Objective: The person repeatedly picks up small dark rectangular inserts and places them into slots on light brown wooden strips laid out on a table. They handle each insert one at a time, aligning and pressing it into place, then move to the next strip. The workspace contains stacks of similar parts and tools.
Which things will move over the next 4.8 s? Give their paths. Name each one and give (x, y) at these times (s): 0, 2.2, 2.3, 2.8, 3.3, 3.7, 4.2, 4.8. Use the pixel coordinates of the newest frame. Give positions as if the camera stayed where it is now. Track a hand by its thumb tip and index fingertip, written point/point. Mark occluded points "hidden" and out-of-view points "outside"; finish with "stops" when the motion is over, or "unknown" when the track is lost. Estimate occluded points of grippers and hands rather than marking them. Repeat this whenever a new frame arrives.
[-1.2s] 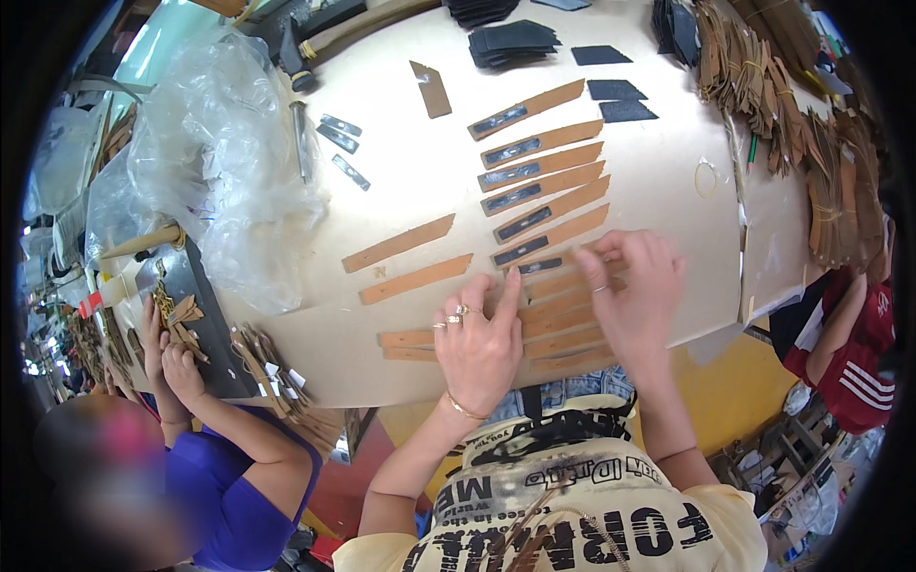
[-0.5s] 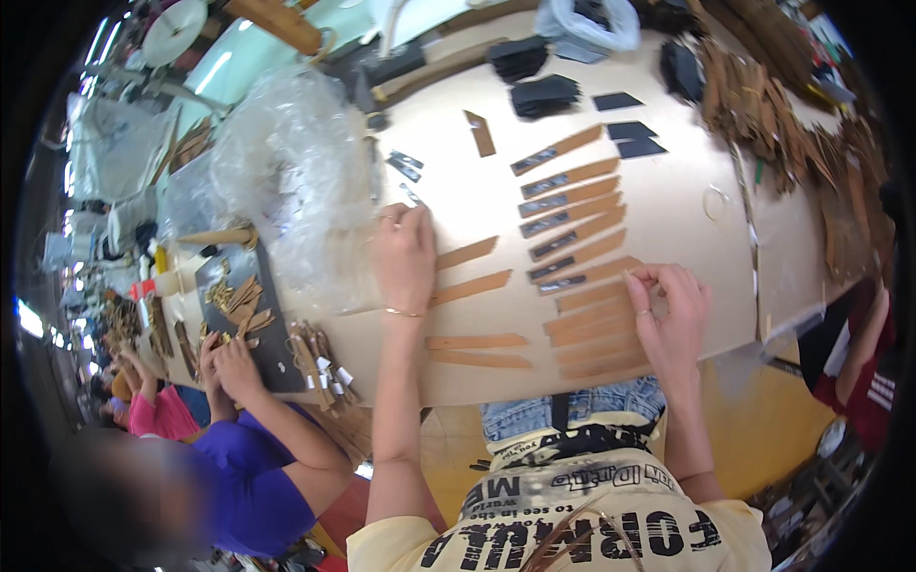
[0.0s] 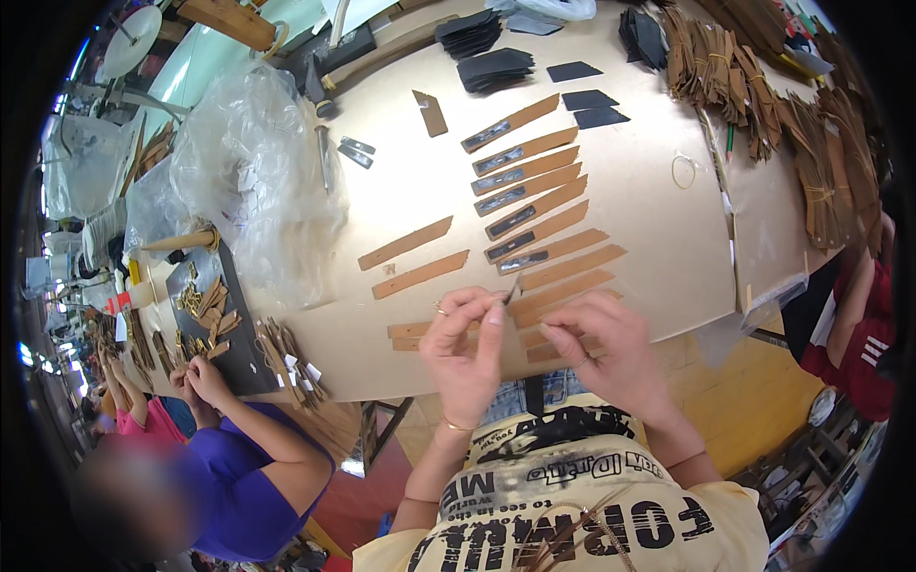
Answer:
small dark rectangular insert: (511, 290) (532, 378) (537, 384) (547, 345) (539, 330) (565, 323) (551, 284) (548, 282)
left hand: (498, 311)/(501, 295) (411, 322)/(373, 291) (508, 367)/(504, 330) (534, 346)/(528, 337) (518, 342)/(510, 326) (550, 328)/(543, 311) (533, 290)/(527, 291) (537, 286)/(526, 286)
right hand: (550, 334)/(552, 323) (571, 399)/(574, 391) (565, 398)/(568, 389) (559, 353)/(568, 339) (592, 329)/(589, 305) (579, 328)/(582, 319) (569, 276)/(578, 274) (569, 277)/(576, 274)

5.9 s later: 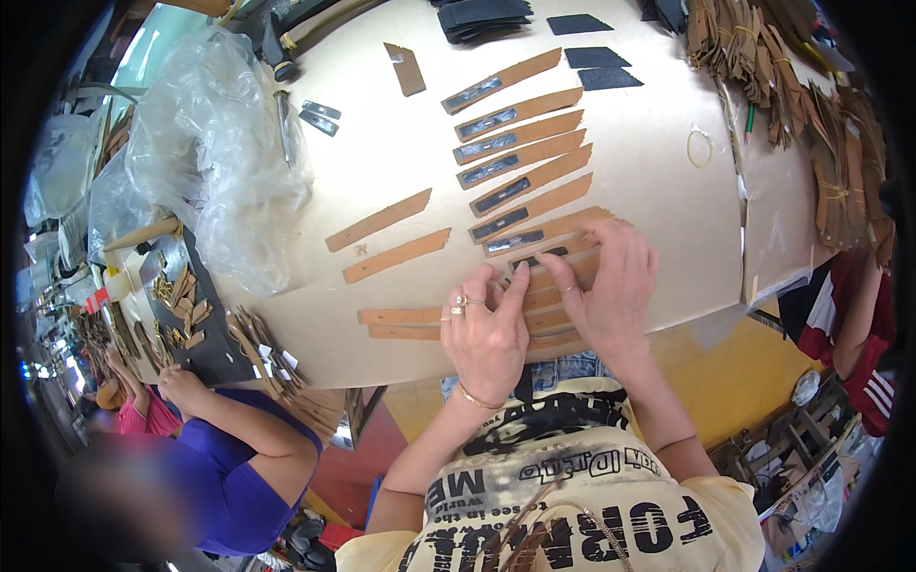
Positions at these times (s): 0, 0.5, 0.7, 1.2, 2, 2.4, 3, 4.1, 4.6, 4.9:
small dark rectangular insert: (318, 123) (318, 123) (318, 123) (318, 123) (318, 123) (321, 126) (398, 241) (519, 256) stops
left hand: (501, 295)/(524, 266) (500, 292)/(521, 263) (516, 281)/(531, 242) (516, 270)/(526, 232) (377, 167)/(360, 147) (327, 136)/(326, 131) (399, 269)/(393, 252) (508, 294)/(510, 271) (511, 296)/(523, 271) (512, 293)/(525, 269)
right hand: (557, 253)/(584, 223) (592, 245)/(581, 221) (584, 254)/(551, 229) (579, 246)/(578, 218) (594, 232)/(599, 215) (618, 237)/(624, 222) (441, 268)/(445, 246) (540, 296)/(546, 276) (549, 299)/(551, 282) (548, 299)/(550, 281)

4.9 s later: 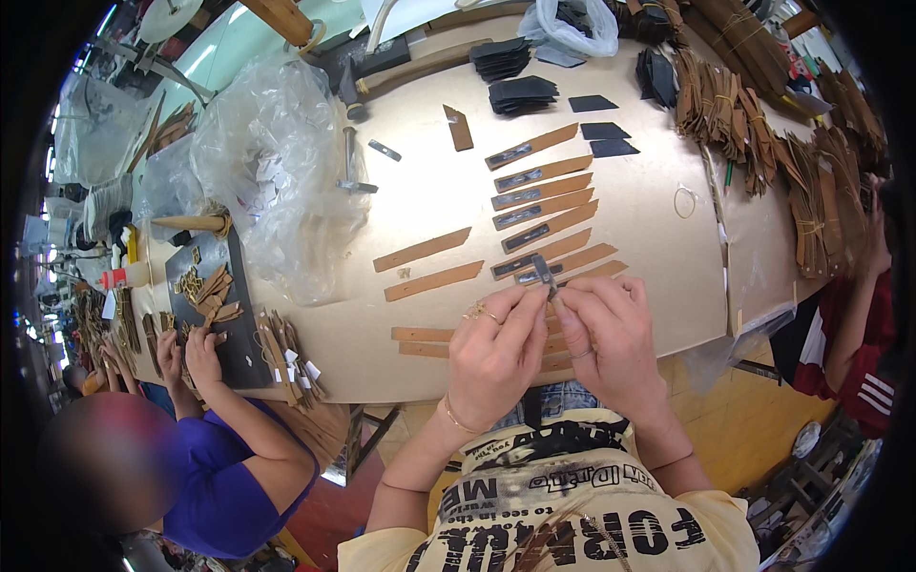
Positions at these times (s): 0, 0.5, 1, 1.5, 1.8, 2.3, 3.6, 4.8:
small dark rectangular insert: (545, 275) (545, 273) (547, 273) (552, 283) (563, 289) (571, 355) (545, 312) (542, 313)
left hand: (533, 310)/(544, 286) (539, 316)/(545, 287) (541, 314)/(548, 285) (540, 309)/(545, 290) (381, 223)/(374, 211) (552, 361)/(553, 350) (530, 319)/(527, 313) (515, 352)/(538, 314)
right hand: (562, 311)/(563, 297) (564, 309)/(562, 298) (567, 307)/(565, 298) (568, 308)/(569, 305) (593, 315)/(593, 310) (589, 373)/(595, 354) (561, 313)/(571, 314) (562, 314)/(572, 313)

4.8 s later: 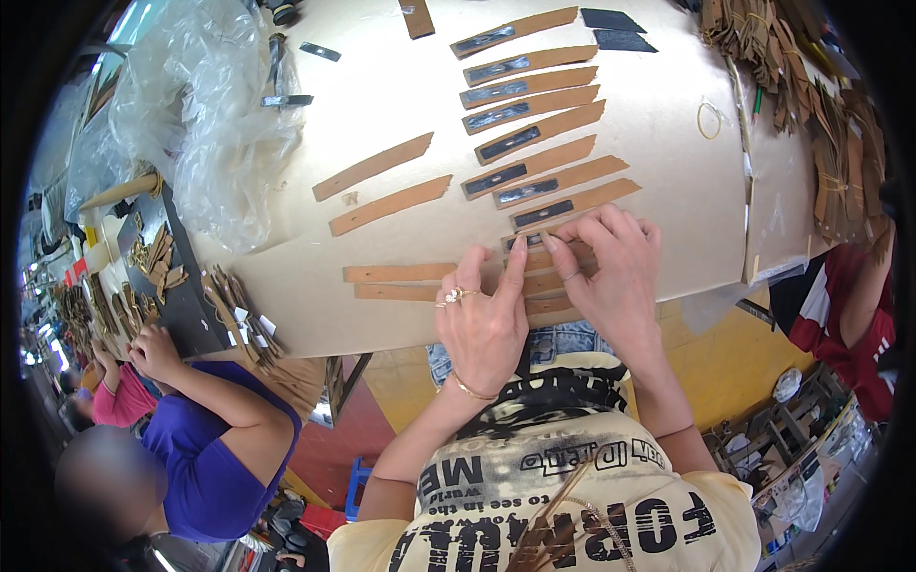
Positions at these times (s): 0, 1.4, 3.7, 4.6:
small dark rectangular insert: (321, 51) (321, 51) (536, 263) (533, 261)
left hand: (498, 286)/(525, 241) (499, 258)/(500, 222) (516, 270)/(508, 267) (516, 270)/(508, 268)
right hand: (555, 242)/(568, 241) (628, 247)/(611, 221) (557, 258)/(569, 217) (555, 256)/(572, 222)

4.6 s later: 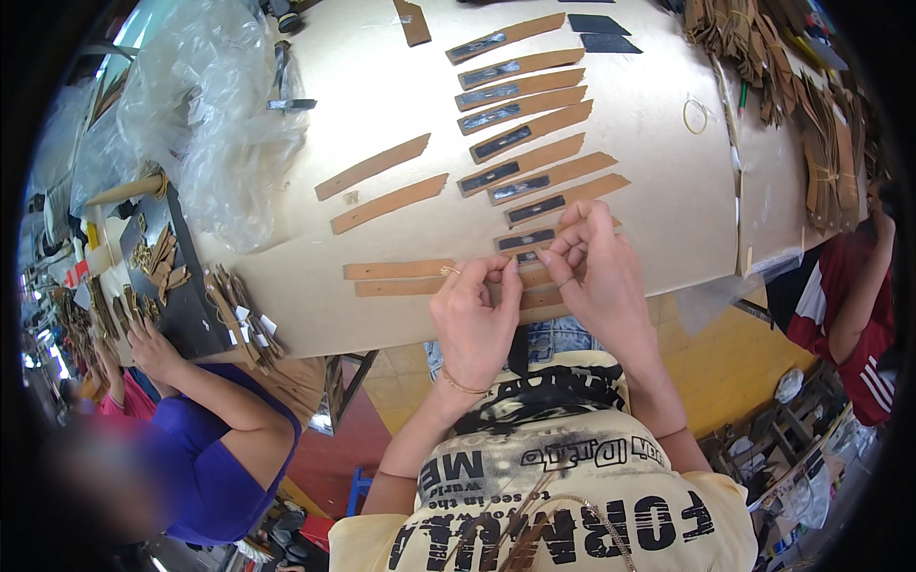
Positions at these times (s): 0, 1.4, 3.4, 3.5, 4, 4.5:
small dark rectangular insert: (292, 104) (292, 104) (556, 266) (555, 270) (550, 260) (542, 241)
left hand: (511, 267)/(504, 265) (498, 295)/(513, 256) (528, 282)/(545, 258) (538, 293)/(550, 265) (312, 141)/(300, 127) (536, 278)/(545, 251)
right hand: (550, 253)/(565, 219) (558, 253)/(584, 220) (567, 283)/(559, 268) (567, 287)/(564, 275) (586, 279)/(585, 265) (566, 271)/(566, 256)

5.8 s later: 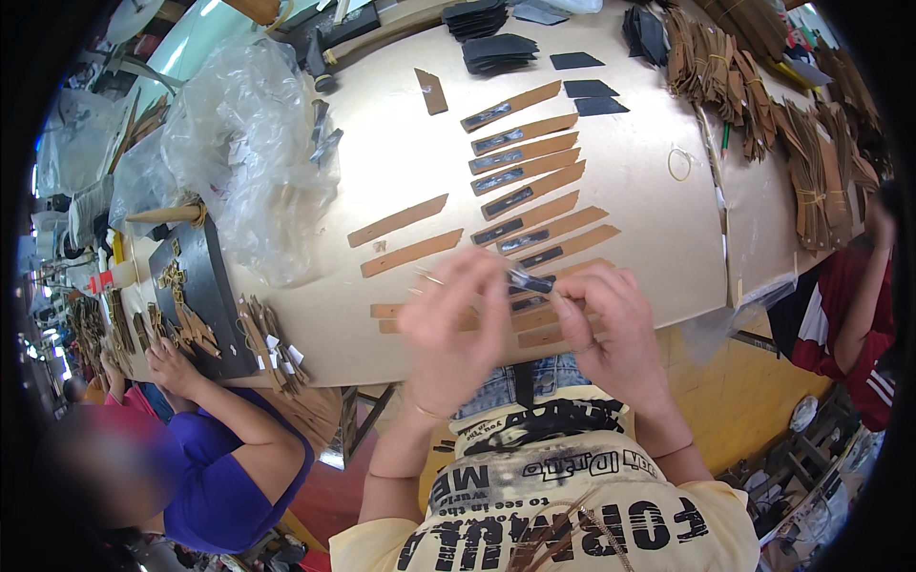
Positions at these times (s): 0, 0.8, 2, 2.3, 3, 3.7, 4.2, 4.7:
small dark rectangular insert: (531, 282) (550, 303) (596, 305) (593, 301) (543, 277) (551, 273) (550, 282) (550, 272)
left hand: (477, 275)/(483, 260) (547, 316)/(540, 269) (569, 324)/(563, 312) (569, 326)/(563, 323) (518, 310)/(522, 291) (527, 307)/(532, 292) (534, 309)/(536, 295) (547, 316)/(550, 299)
right hand: (562, 303)/(563, 294) (557, 308)/(552, 289) (727, 300)/(728, 302) (736, 306)/(741, 294) (540, 313)/(543, 297) (547, 307)/(550, 296) (561, 314)/(565, 296) (568, 314)/(569, 295)

